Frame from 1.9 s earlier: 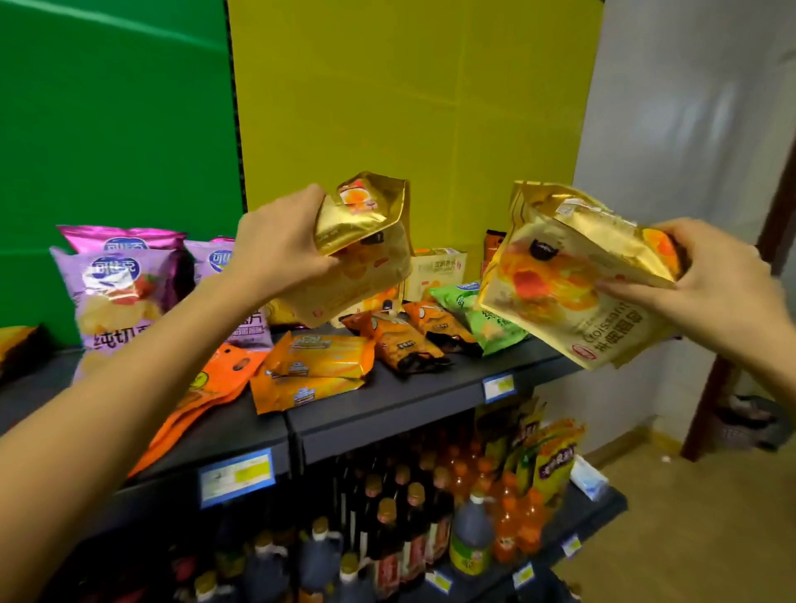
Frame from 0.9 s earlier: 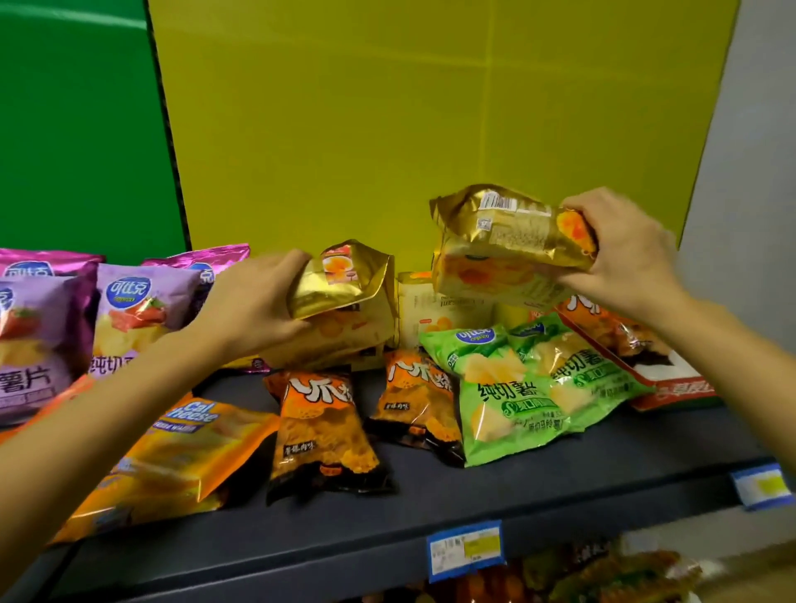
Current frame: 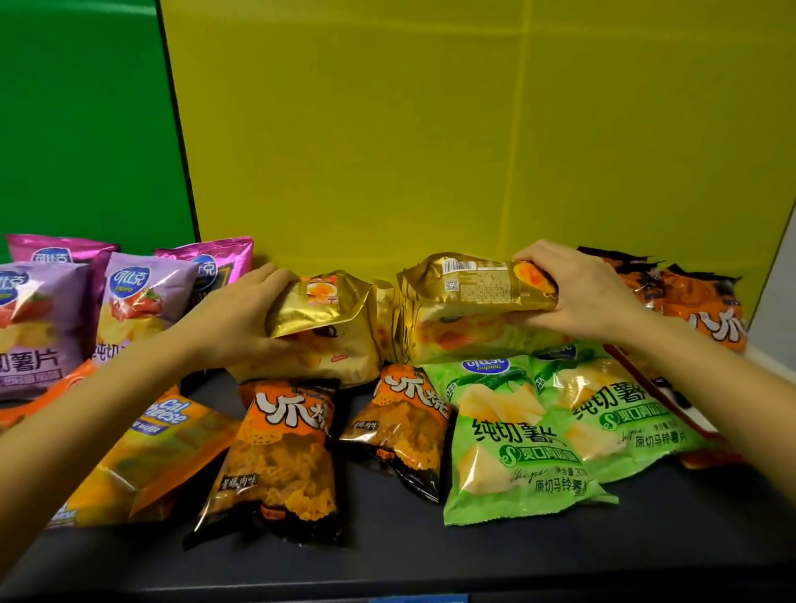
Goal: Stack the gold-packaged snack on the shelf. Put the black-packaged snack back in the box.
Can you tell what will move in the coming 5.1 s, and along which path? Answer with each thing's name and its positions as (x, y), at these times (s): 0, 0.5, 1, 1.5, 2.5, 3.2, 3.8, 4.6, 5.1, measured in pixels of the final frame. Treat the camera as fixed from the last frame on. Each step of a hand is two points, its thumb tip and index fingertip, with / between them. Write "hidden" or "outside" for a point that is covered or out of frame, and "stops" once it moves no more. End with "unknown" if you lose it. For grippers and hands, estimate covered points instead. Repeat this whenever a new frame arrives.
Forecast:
gold croissant bag: (317, 329) (315, 332) (327, 340) (328, 340) (312, 364) stops
gold croissant bag: (479, 308) (473, 316) (470, 321) (470, 328) stops
orange and black snack bag: (276, 463) (276, 463) (276, 463) (276, 463) (291, 465) (216, 376) (332, 272) (735, 319) (689, 343)
orange and black snack bag: (400, 426) (400, 426) (400, 426) (400, 426) (402, 424) (389, 442) (556, 303) outside (773, 344)
left hand: (309, 349)/(303, 278) (317, 325)/(320, 262) (345, 324)/(350, 279) (335, 321)/(322, 274) (331, 439)/(312, 422) (221, 380)/(240, 328) (367, 286)/(350, 226) (782, 319)/(691, 272) (735, 356)/(654, 303)
right hand: (503, 321)/(504, 260) (486, 313)/(489, 274) (483, 326)/(490, 268) (482, 332)/(488, 269) (350, 437)/(410, 398) (342, 453)/(410, 370) (523, 365)/(630, 238) outside (788, 377)/outside

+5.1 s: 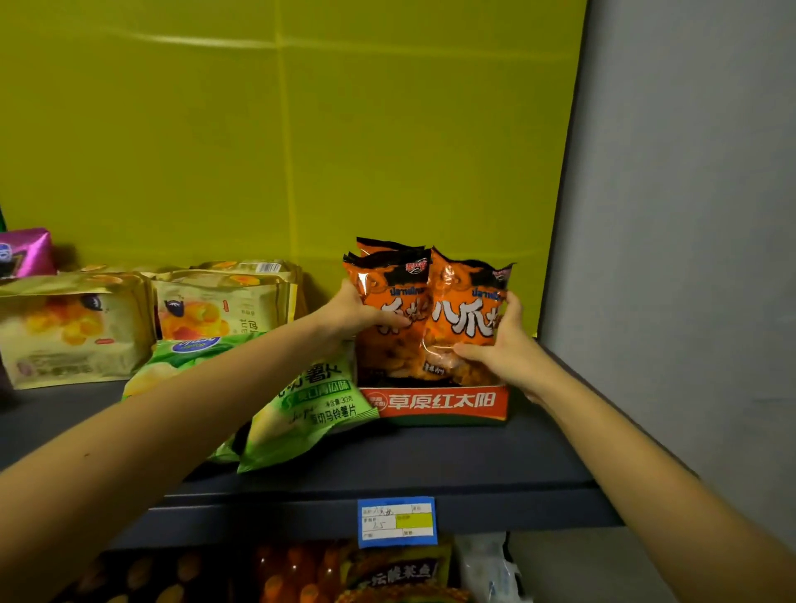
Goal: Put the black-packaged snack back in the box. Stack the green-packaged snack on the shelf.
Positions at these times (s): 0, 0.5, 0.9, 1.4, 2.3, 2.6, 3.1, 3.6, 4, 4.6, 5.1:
orange and black snack bag: (464, 317) (461, 326) (468, 328) (497, 313) stops
green potato chip bag: (180, 370) (180, 370) (180, 370) (174, 411) (150, 384) (26, 326) outside outside outside outside outside
green potato chip bag: (305, 408) (305, 408) (305, 408) (286, 397) (249, 409) (245, 358) outside outside outside outside outside
left hand: (409, 326)/(380, 284) (405, 319)/(367, 282) (403, 304)/(376, 297) (183, 355)/(164, 360) (128, 381)/(150, 366) (9, 329)/(26, 305) outside outside outside outside outside
right hand: (450, 343)/(500, 284) (447, 327)/(489, 279) (449, 307)/(500, 262) (298, 351)/(332, 338) (214, 410)/(301, 362) (231, 365)/(306, 310) outside/(53, 306) outside outside outside outside

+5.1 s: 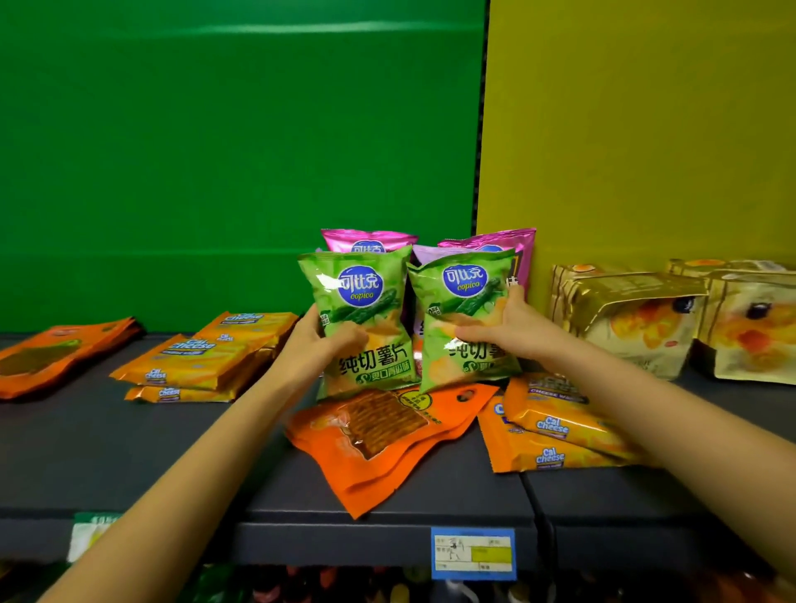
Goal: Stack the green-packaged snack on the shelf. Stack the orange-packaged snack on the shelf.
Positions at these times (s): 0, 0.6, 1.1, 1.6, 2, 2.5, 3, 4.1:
orange Cal Cheese wafer pack: (547, 450) (547, 450) (547, 450) (547, 450) (567, 444) (556, 386) (210, 400) (153, 348)
orange Cal Cheese wafer pack: (566, 413) (566, 413) (566, 413) (593, 419) (617, 415) (642, 404) (469, 386) (226, 283)
left hand: (371, 339)/(363, 312) (368, 337)/(335, 299) (347, 323)/(333, 306) (518, 427)/(476, 438) (554, 432)/(529, 430) (576, 404)/(563, 383) (188, 412)/(196, 397) (141, 340)/(150, 345)
right hand: (451, 326)/(503, 283) (449, 334)/(511, 291) (553, 412)/(544, 354) (633, 411)/(627, 440) (647, 411)/(625, 400) (677, 398)/(648, 383) (504, 389)/(468, 343) (229, 270)/(247, 273)

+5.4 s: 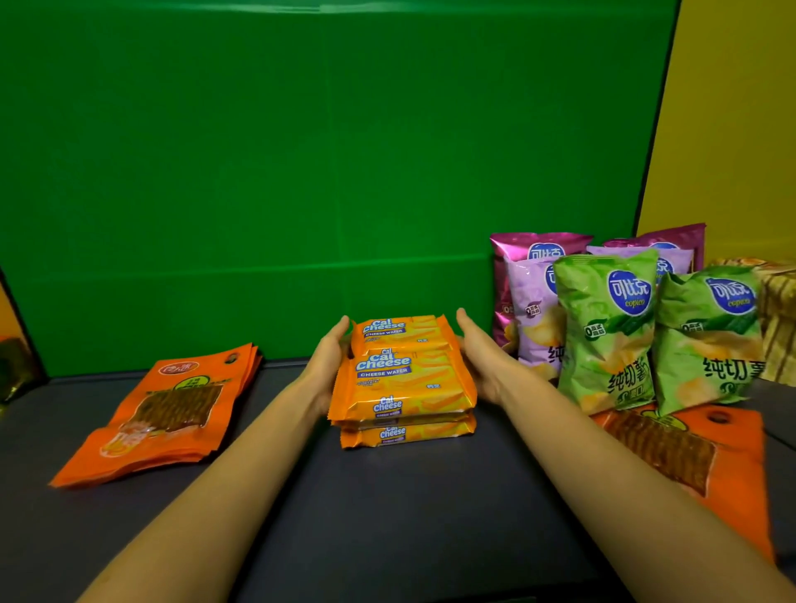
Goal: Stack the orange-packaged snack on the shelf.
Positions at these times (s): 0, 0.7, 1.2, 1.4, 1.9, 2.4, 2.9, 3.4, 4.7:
orange spicy strip packet: (684, 460) (684, 460) (684, 460) (684, 460) (684, 460) (684, 460) (691, 459) (699, 462) outside
orange spicy strip packet: (690, 511) (690, 511) (690, 511) (690, 511) (690, 511) (690, 511) (690, 511) (726, 513) outside
left hand: (351, 315)/(385, 333) (351, 352)/(385, 367) (341, 339)/(369, 357) (334, 333)/(347, 348) (328, 343)/(343, 346) (542, 399)/(533, 418) (610, 429)/(584, 457) (643, 395)/(568, 407) (706, 416)/(715, 399)
right hand: (451, 309)/(416, 340) (464, 349)/(425, 364) (471, 336)/(425, 350) (475, 328)/(435, 343) (487, 331)/(456, 343) (702, 411)/(696, 411) (749, 443)/outside (764, 448)/outside outside

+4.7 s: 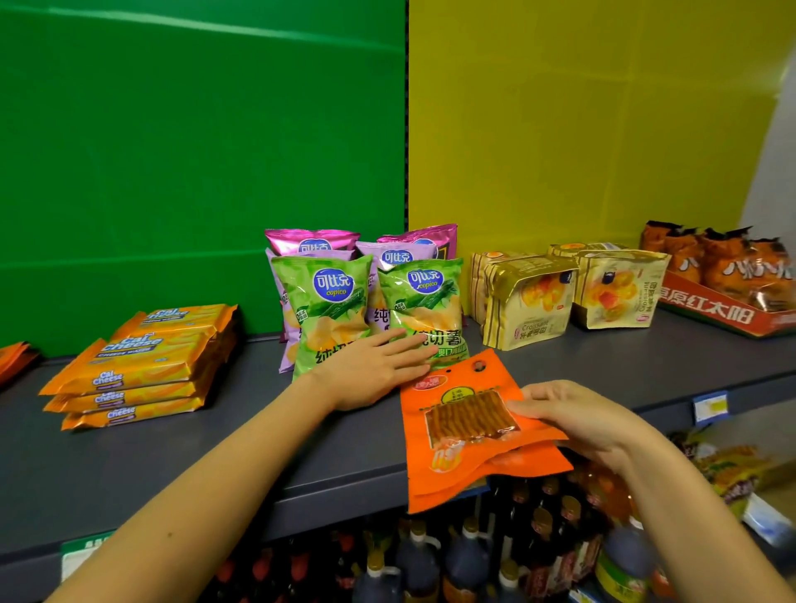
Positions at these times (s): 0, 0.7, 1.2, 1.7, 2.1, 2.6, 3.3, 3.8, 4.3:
orange spicy strip packet: (470, 416) (556, 337) (251, 413) outside outside outside outside outside outside
orange spicy strip packet: (479, 458) (527, 395) (133, 472) outside outside outside outside outside outside
left hand: (398, 375)/(421, 363) (455, 347)/(475, 400) (92, 476)/(139, 465) outside outside outside outside outside outside
right hand: (498, 404)/(498, 418) (600, 349)/(565, 337) (293, 382)/(281, 394) (12, 406)/outside outside outside outside outside outside

